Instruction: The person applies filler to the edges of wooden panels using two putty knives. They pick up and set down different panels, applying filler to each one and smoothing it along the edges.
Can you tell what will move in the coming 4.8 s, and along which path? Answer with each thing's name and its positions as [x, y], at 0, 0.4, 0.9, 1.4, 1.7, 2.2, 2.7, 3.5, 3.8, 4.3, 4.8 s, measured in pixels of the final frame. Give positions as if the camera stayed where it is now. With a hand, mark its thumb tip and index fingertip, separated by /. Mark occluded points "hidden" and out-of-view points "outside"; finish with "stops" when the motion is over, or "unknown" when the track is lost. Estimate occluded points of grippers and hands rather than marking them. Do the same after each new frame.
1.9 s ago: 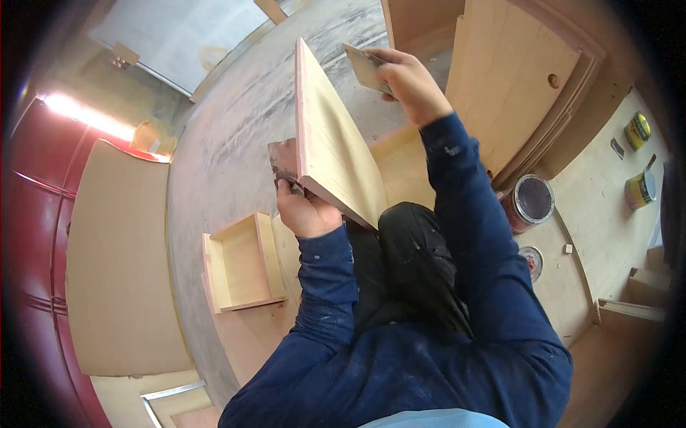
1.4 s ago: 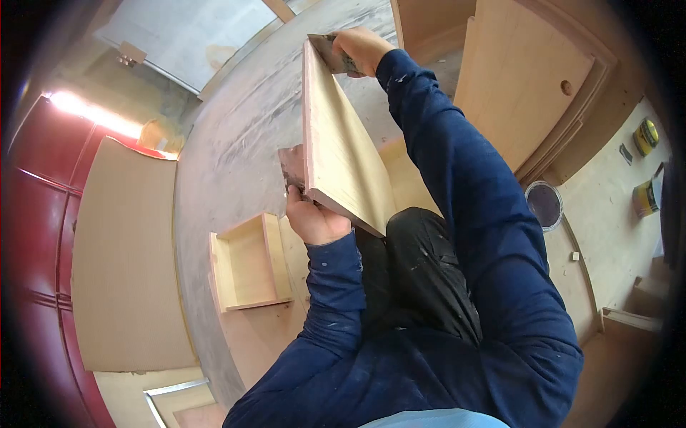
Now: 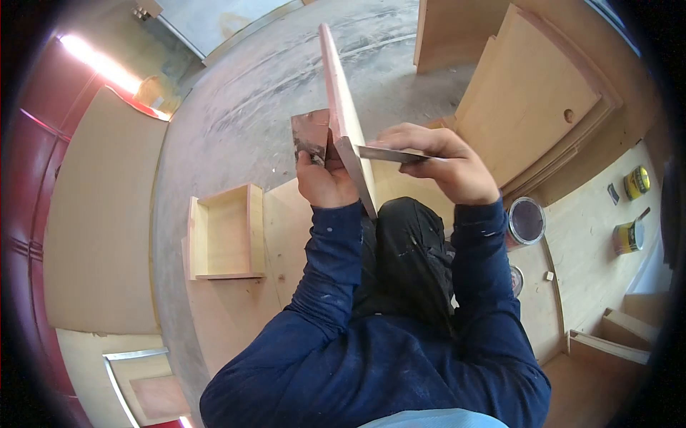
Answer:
wooden panel with pink filled edges: [345, 123] [333, 150] stops
wide stained metal putty knife: [311, 136] [271, 160] [261, 181] [274, 163] [348, 170] [388, 183] [403, 172] [404, 175] [402, 175] [410, 184] [402, 182]
smaller metal putty knife: [391, 155] [390, 126] [366, 171] [415, 157] [414, 176] [460, 206] [452, 216] [443, 209] [440, 208] [467, 174] [447, 217]
left hand: [310, 148]/[317, 135] [245, 189]/[232, 171] [235, 211]/[197, 192] [245, 189]/[233, 169] [319, 184]/[316, 164] [362, 190]/[360, 170] [389, 190]/[368, 176] [391, 190]/[380, 181] [391, 186]/[380, 174] [393, 189]/[389, 181] [383, 191]/[372, 181]
right hand: [416, 175]/[380, 145] [427, 170]/[377, 131] [391, 239]/[351, 205] [423, 181]/[411, 139] [434, 207]/[425, 175] [470, 237]/[460, 209] [451, 251]/[439, 225] [442, 241]/[429, 211] [440, 237]/[426, 209] [469, 209]/[453, 173] [447, 250]/[431, 220]

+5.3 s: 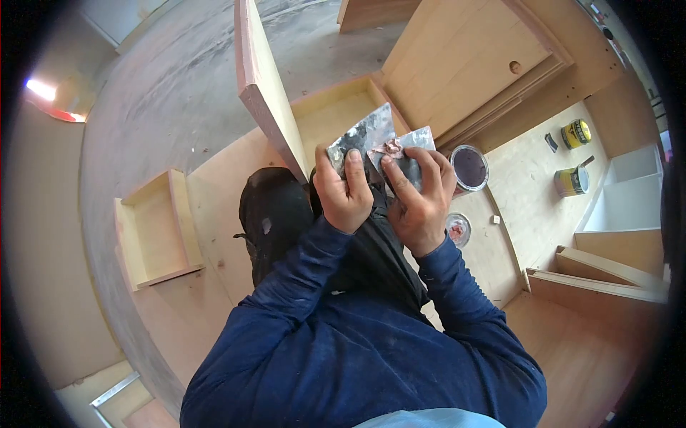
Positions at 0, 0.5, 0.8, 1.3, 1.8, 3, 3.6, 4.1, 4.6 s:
wide stained metal putty knife: [360, 141] [376, 150] [380, 151] [383, 157] [385, 164] [354, 144] [361, 146] [355, 144] [362, 146]
smaller metal putty knife: [403, 155] [450, 154] [425, 173] [428, 172] [437, 157] [429, 194] [406, 181] [403, 179] [407, 172]
left hand: [351, 148]/[342, 143] [357, 147]/[367, 140] [372, 153]/[376, 145] [382, 160]/[374, 142] [380, 167]/[373, 157] [351, 148]/[338, 140] [345, 153]/[339, 147] [339, 153]/[333, 146] [352, 158]/[338, 148]
right hand: [406, 191]/[389, 159] [451, 166]/[448, 140] [443, 173]/[434, 165] [433, 171]/[434, 167] [423, 166]/[431, 155] [436, 198]/[433, 186] [410, 185]/[411, 176] [403, 189]/[410, 179] [407, 184]/[412, 175]

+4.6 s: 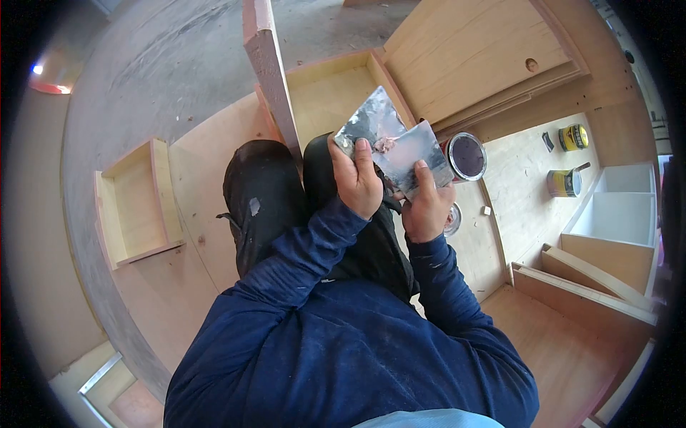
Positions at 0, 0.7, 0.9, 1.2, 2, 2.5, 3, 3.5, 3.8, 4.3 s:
wooden panel with pink filled edges: [270, 70] [270, 70] [270, 70] [270, 70] [270, 70] [270, 70] [270, 70] [270, 70] [270, 70] [276, 52]
wide stained metal putty knife: [370, 126] [390, 144] [381, 117] [369, 121] [347, 125] [350, 116] [388, 141] [360, 153] [225, 213] [164, 187]
smaller metal putty knife: [413, 158] [441, 134] [469, 88] outside [389, 125] [405, 151] [421, 126] [378, 125] [249, 138] [183, 125]
left hand: [359, 138]/[342, 126] [385, 143]/[380, 129] [372, 120]/[364, 109] [353, 124]/[350, 115] [349, 132]/[331, 122] [355, 126]/[332, 116] [377, 139]/[380, 130] [336, 169]/[322, 146] [206, 256]/[165, 205] [150, 227]/[136, 198]
right hand: [411, 171]/[417, 162] [433, 145]/[440, 138] [458, 103]/[466, 91] outside [401, 137]/[400, 121] [424, 161]/[420, 144] [443, 135]/[424, 146] [419, 122]/[379, 108] [259, 167]/[293, 101] [274, 127]/[292, 103]

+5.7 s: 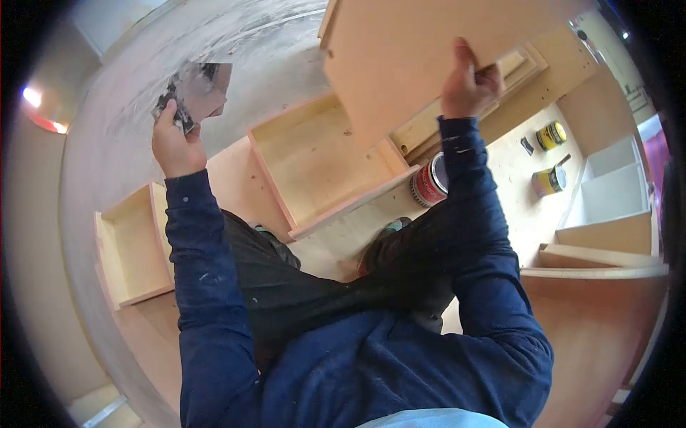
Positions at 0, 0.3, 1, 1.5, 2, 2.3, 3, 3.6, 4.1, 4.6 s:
wooden panel with pink filled edges: [429, 53] [454, 47] [412, 57] [438, 67] [423, 71] [418, 69] [413, 46] stops
wide stained metal putty knife: [191, 98] [195, 101] [221, 104] [215, 104] [211, 104] [210, 108] [208, 109] [336, 37] [457, 111] [534, 202]
smaller metal putty knife: [217, 77] [222, 81] [254, 89] [252, 95] [243, 98] [244, 105] [240, 112] [384, 63] [479, 120] [538, 225]
left hand: [167, 103]/[170, 96] [183, 105]/[181, 96] [202, 101]/[200, 105] [198, 101]/[202, 92] [196, 100]/[203, 92] [192, 102]/[202, 94] [195, 101]/[203, 97] [308, 17]/[324, 19] [443, 91]/[463, 92] [505, 190]/[506, 190]
right hand: [458, 41]/[465, 45] [478, 59]/[491, 56] [455, 67]/[454, 71] [469, 75]/[473, 73] [460, 62]/[467, 58] [457, 61]/[462, 58] [347, 76]/[344, 91] [331, 135]/[335, 101] [443, 181]/[446, 163] [524, 221]/[509, 218]

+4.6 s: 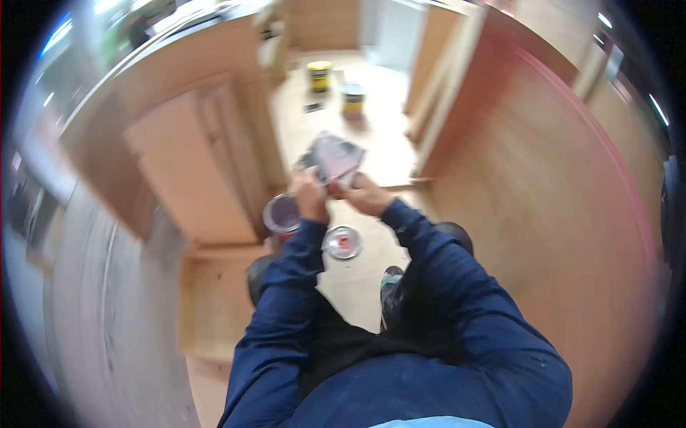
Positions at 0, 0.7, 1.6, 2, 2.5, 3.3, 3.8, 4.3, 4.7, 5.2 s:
wide stained metal putty knife: [330, 158] [442, 162] [434, 169] [429, 171] [419, 174] [427, 169] [386, 213] [406, 208] [406, 207] [399, 216]
smaller metal putty knife: [341, 171] [466, 166] [456, 165] [450, 166] [441, 166] [451, 161] [385, 205] [405, 196] [404, 193] [397, 207]
round metal can lid with red smear: [343, 243] [343, 243] [343, 243] [343, 243] [343, 243] [343, 243] [343, 243] [343, 243] [343, 243] [329, 241]
left hand: [314, 175]/[315, 172] [537, 301]/[545, 296] [546, 281]/[549, 293] [535, 245]/[534, 266] [516, 230]/[525, 245] [327, 223]/[318, 226] [305, 233]/[296, 246] [305, 235]/[301, 248] [306, 233]/[302, 243] [315, 239]/[306, 247]
right hand: [331, 184]/[328, 190] [443, 174]/[430, 167] [436, 180]/[427, 175] [432, 180]/[424, 176] [423, 184]/[415, 181] [430, 180]/[426, 175] [402, 220]/[404, 221] [419, 213]/[420, 215] [417, 209]/[422, 212] [412, 218]/[411, 220]

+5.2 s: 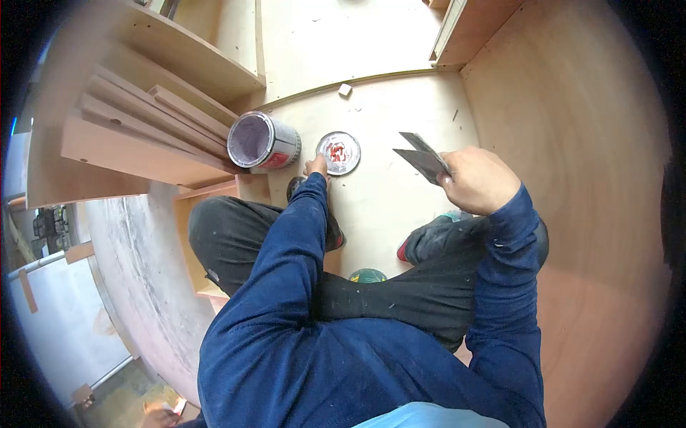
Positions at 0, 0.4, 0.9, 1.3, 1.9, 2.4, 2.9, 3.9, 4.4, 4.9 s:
wide stained metal putty knife: [422, 164] [411, 159] [337, 110] [304, 141] [299, 182] [298, 175] [300, 183] [301, 182] [372, 184] [489, 226]
smaller metal putty knife: [420, 146] [408, 141] [342, 93] [312, 130] [309, 158] [307, 179] [309, 182] [308, 181] [376, 180] [499, 221]
round metal can lid with red smear: [338, 153] [393, 134] stops
left hand: [320, 151]/[312, 159] [338, 124]/[339, 126] [333, 131]/[357, 117] [292, 151]/[303, 143] [282, 167]/[305, 157] [290, 176]/[299, 157] [292, 182]/[297, 165] [295, 182]/[296, 164] [357, 209]/[355, 183] [395, 192]/[393, 147]
right hand: [446, 175]/[445, 172] [435, 169]/[433, 167] [357, 142]/[360, 127] [302, 181]/[305, 158] [300, 211]/[309, 186] [297, 219]/[322, 205] [295, 231]/[334, 207] [294, 231]/[340, 213] [388, 202]/[409, 196] [501, 251]/[511, 254]

